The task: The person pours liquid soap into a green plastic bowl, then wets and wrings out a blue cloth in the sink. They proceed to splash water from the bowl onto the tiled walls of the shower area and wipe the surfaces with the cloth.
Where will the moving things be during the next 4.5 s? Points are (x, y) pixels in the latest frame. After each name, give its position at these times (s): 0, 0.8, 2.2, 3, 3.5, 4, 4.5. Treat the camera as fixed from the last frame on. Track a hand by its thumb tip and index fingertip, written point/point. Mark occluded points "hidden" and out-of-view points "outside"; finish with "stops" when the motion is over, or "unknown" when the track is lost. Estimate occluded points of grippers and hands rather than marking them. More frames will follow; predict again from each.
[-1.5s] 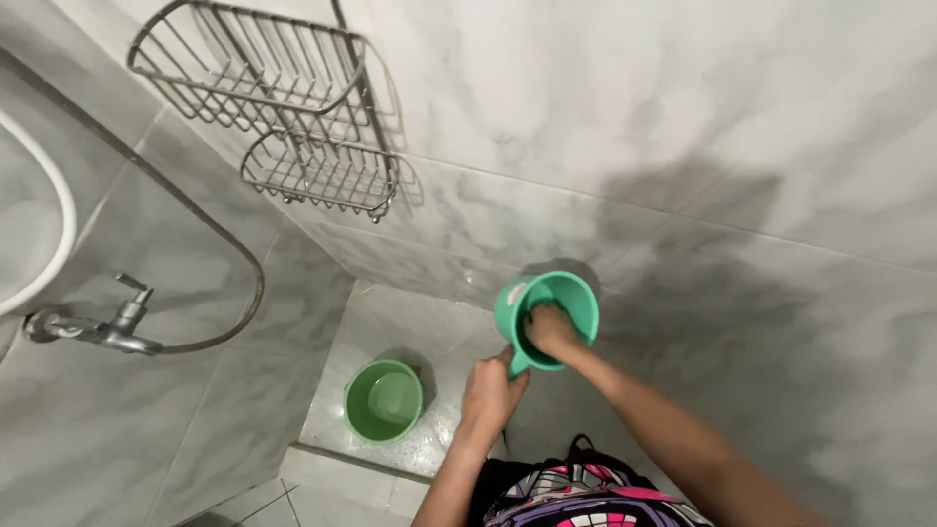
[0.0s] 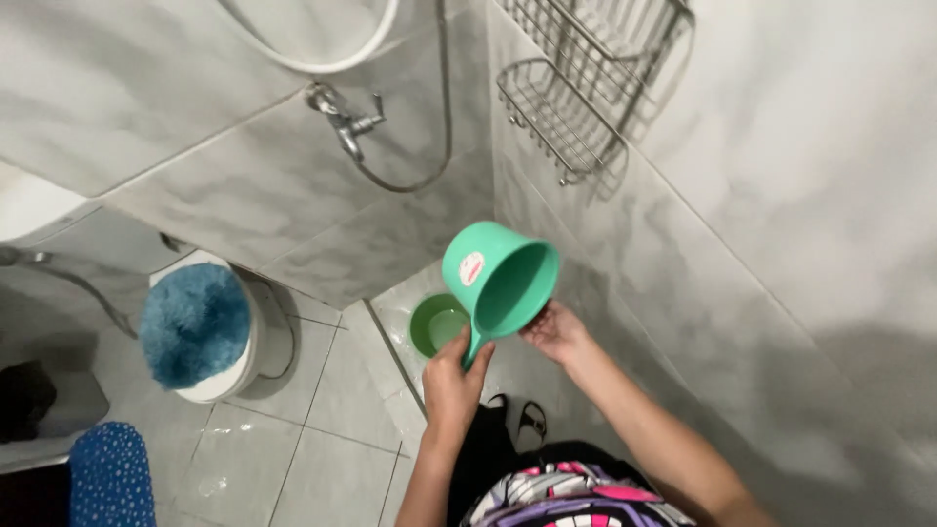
green plastic bowl with handle: (501, 281) (488, 223) (366, 304) (55, 471) outside outside outside
left hand: (491, 347)/(470, 327) (485, 281)/(464, 268) (373, 363)/(362, 363) (66, 523)/(88, 519) outside outside outside
right hand: (544, 302)/(537, 306) (615, 196)/(607, 184) (394, 272)/(386, 253) (67, 431)/(66, 414) outside outside outside

